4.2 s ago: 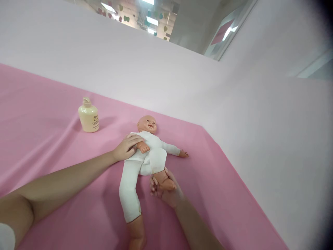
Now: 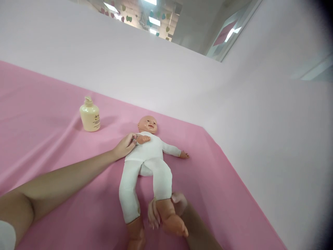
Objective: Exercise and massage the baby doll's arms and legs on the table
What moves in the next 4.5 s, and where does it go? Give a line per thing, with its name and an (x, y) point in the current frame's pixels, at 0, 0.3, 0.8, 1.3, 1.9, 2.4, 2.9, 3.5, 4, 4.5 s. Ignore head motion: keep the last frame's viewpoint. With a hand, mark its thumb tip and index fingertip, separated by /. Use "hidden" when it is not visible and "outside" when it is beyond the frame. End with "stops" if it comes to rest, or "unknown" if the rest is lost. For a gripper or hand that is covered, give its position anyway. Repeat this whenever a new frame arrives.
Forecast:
right hand: (175, 196)/(161, 218) (172, 176)/(163, 195) (165, 171)/(157, 184) (169, 183)/(158, 202) (161, 214)/(148, 219) (169, 232)/(149, 234) (164, 177)/(155, 193) (167, 194)/(151, 209) unknown

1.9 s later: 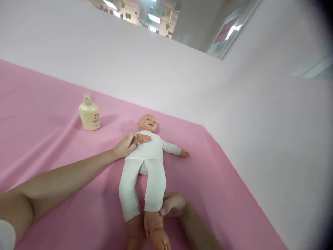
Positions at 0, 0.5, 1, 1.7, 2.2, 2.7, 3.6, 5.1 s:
left hand: (138, 141)/(136, 141) (137, 146)/(137, 142) (137, 148)/(146, 143) (136, 144)/(141, 133) (130, 131)/(125, 129) (132, 133)/(131, 127) (135, 142)/(145, 139) (133, 132)/(131, 129)
right hand: (161, 212)/(148, 217) (170, 231)/(150, 232) (164, 176)/(155, 192) (167, 193)/(152, 208) unknown

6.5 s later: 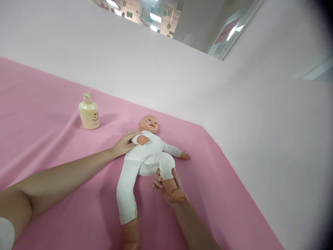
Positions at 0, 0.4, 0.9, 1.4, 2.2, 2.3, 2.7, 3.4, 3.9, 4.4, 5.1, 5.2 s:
left hand: (140, 142)/(142, 134) (140, 142)/(143, 134) (140, 142)/(143, 134) (140, 142)/(143, 134) (137, 136)/(137, 129) (136, 135)/(136, 129) (136, 134)/(135, 130) (140, 145)/(145, 137) (136, 133)/(143, 135) (134, 132)/(141, 136) (141, 146)/(145, 139) (141, 148)/(145, 140)
right hand: (173, 168)/(160, 173) (173, 168)/(161, 175) (174, 171)/(160, 179) (173, 175)/(161, 185) (177, 237)/(146, 214) (177, 239)/(143, 213) (175, 220)/(150, 214) (165, 172)/(151, 176) (167, 201)/(146, 197) (173, 207)/(152, 208) (173, 168)/(158, 182) (173, 168)/(159, 182)

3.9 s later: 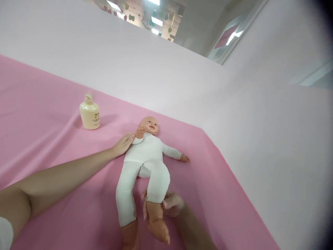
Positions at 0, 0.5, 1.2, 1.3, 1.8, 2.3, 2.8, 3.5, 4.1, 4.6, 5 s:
left hand: (136, 135)/(143, 137) (134, 133)/(141, 138) (141, 148)/(145, 141) (141, 149)/(145, 141) (141, 149)/(145, 141) (135, 134)/(138, 133) (130, 131)/(128, 128) (133, 142)/(144, 139) (134, 142)/(144, 139) (137, 138)/(140, 131) (132, 133)/(132, 129)
right hand: (166, 203)/(145, 199) (172, 210)/(151, 210) (172, 170)/(157, 184) (172, 170)/(158, 184) (171, 169)/(157, 184) (178, 182)/(165, 200) (179, 189)/(165, 205) (172, 169)/(158, 181) (165, 171)/(154, 178) (167, 179)/(156, 192) (165, 201)/(147, 212)

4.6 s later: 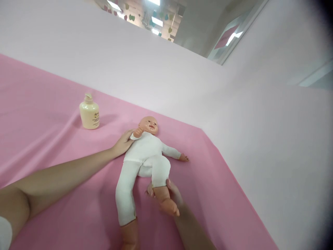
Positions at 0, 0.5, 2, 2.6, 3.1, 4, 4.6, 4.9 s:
left hand: (136, 137)/(139, 131) (132, 132)/(132, 128) (135, 136)/(137, 130) (126, 135)/(119, 132) (121, 145)/(117, 139) outside/(135, 210) outside/(117, 225) (91, 237)/(104, 229)
right hand: (166, 178)/(155, 191) (165, 199)/(146, 211) (166, 173)/(157, 189) (161, 190)/(147, 184) (153, 184)/(147, 175) (163, 178)/(155, 179) (179, 152)/(177, 149) (175, 146)/(173, 144)

